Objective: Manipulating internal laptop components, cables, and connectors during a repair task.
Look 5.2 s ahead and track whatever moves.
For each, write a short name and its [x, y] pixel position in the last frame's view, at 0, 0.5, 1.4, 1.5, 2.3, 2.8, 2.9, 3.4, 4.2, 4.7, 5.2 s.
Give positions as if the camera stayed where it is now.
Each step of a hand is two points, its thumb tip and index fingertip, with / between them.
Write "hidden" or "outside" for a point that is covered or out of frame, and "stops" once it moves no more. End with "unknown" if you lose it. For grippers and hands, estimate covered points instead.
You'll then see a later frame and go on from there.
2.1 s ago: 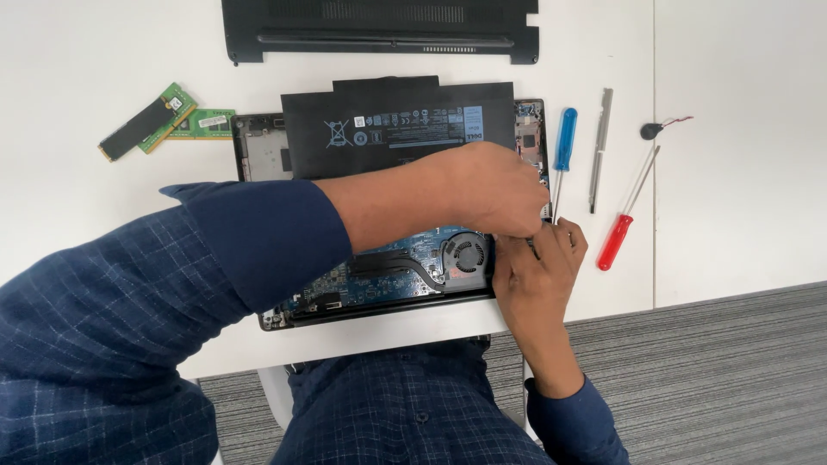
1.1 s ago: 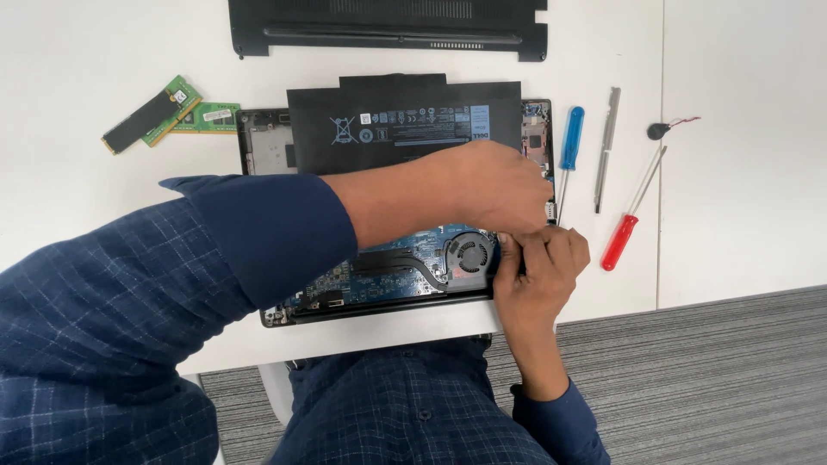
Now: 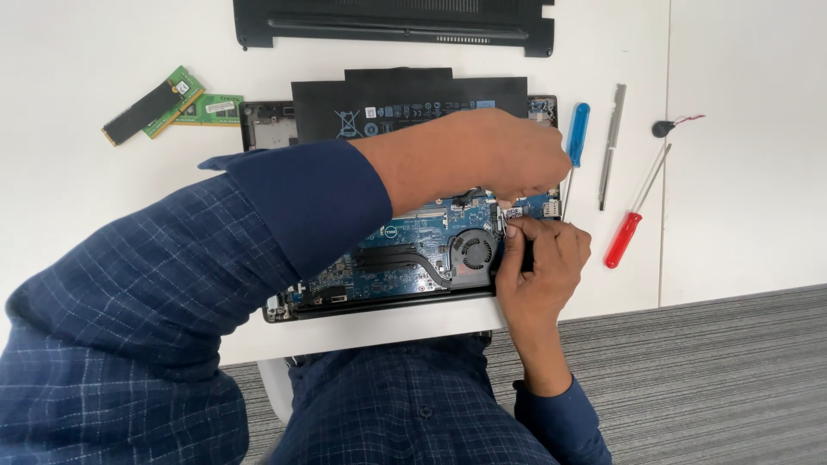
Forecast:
left hand: [503, 204]/[512, 191] [501, 201]/[524, 189] [498, 203]/[530, 188] [498, 204]/[532, 188] [501, 205]/[536, 187] [503, 198]/[530, 193] [502, 199]/[529, 196] [520, 202]/[522, 203] [508, 201]/[525, 199] [506, 201]/[524, 199] [514, 198]/[523, 200]

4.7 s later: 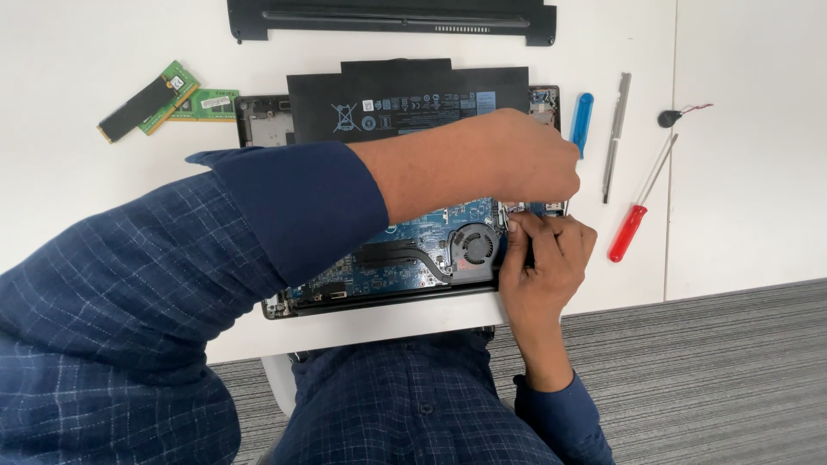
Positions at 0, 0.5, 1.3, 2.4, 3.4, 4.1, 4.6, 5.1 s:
black and white antenna wires: [507, 221] [507, 222] hidden [517, 229] hidden hidden [539, 249] [539, 249]
left hand: [510, 193]/[527, 192] [517, 191]/[527, 193] [510, 206]/[505, 202] [502, 186]/[509, 186] [494, 215]/[482, 217] [494, 221]/[481, 211] [485, 216]/[478, 210] [488, 220]/[482, 203]
right hand: [515, 223]/[514, 218] [514, 224]/[513, 217] [513, 227]/[513, 216] [514, 227]/[514, 222] [494, 231]/[524, 235] [505, 217]/[508, 212] [508, 206]/[509, 199] [508, 211]/[506, 202]

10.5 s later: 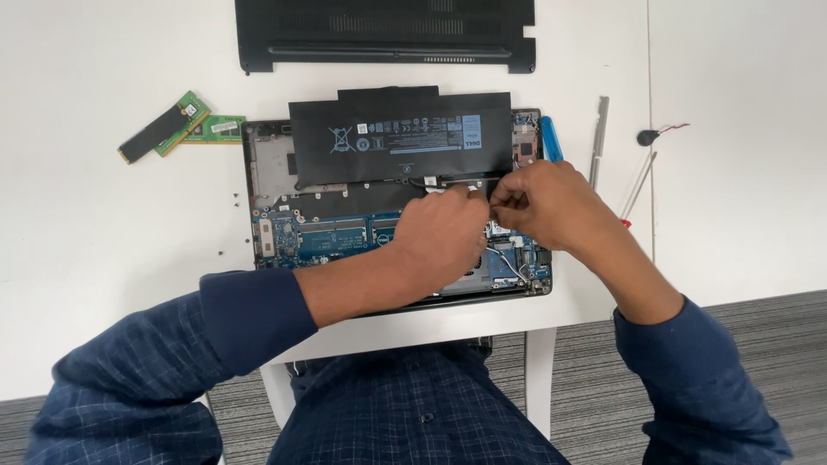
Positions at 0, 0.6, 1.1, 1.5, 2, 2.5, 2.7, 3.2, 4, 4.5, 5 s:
blue-handled screwdriver: [554, 156] [554, 156] [554, 156] [554, 156] [554, 156] [554, 156] [554, 156] [554, 156] [554, 156] [594, 157] [577, 157]
left hand: [476, 238]/[467, 220] [473, 241]/[475, 230] [391, 293]/[386, 271] [393, 287]/[360, 234] [433, 281]/[394, 203] [436, 286]/[397, 207] [435, 292]/[388, 201] [519, 175]/[522, 165] [524, 175]/[522, 176] [524, 177]/[527, 179] [534, 171]/[536, 171]
right hand: [498, 219]/[500, 209] [512, 222]/[516, 222] [550, 242]/[553, 236] [534, 250]/[543, 236] [441, 272]/[463, 215] [444, 274]/[468, 216] [491, 252]/[515, 201] [568, 165]/[564, 152] [552, 174]/[550, 165] [555, 187]/[557, 184] [548, 180]/[548, 176]

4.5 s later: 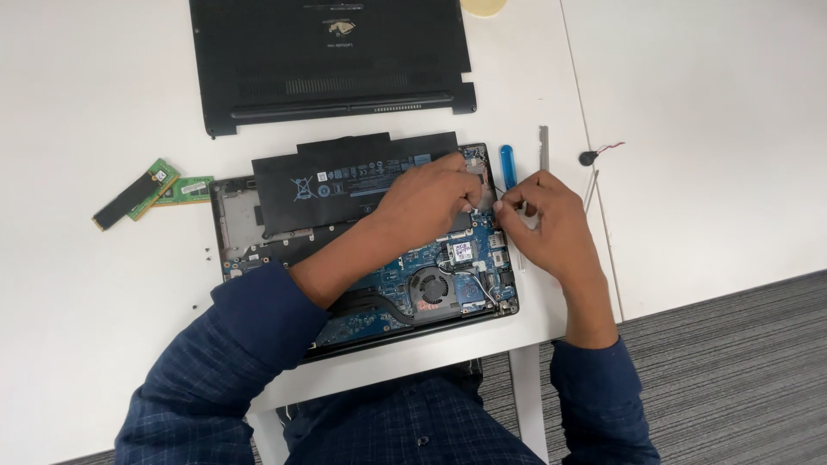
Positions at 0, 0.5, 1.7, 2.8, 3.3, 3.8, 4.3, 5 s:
left hand: [468, 206]/[471, 207] [475, 199]/[477, 199] [471, 201]/[467, 202] [458, 200]/[453, 207] [464, 207]/[459, 209] [472, 206]/[476, 190] [468, 210]/[464, 202] [455, 204]/[447, 205]
right hand: [497, 211]/[498, 208] [490, 206]/[489, 202] [487, 208]/[483, 201] stops

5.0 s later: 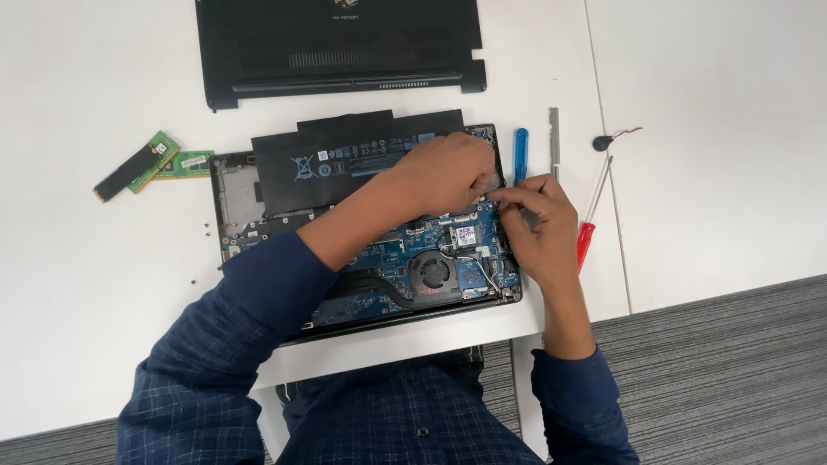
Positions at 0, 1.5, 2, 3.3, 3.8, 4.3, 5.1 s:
left hand: [464, 193]/[456, 195] [475, 208]/[472, 203] [473, 208]/[472, 204] [467, 206]/[467, 205] [471, 210]/[471, 205] [474, 210]/[473, 207] [478, 210]/[471, 207]

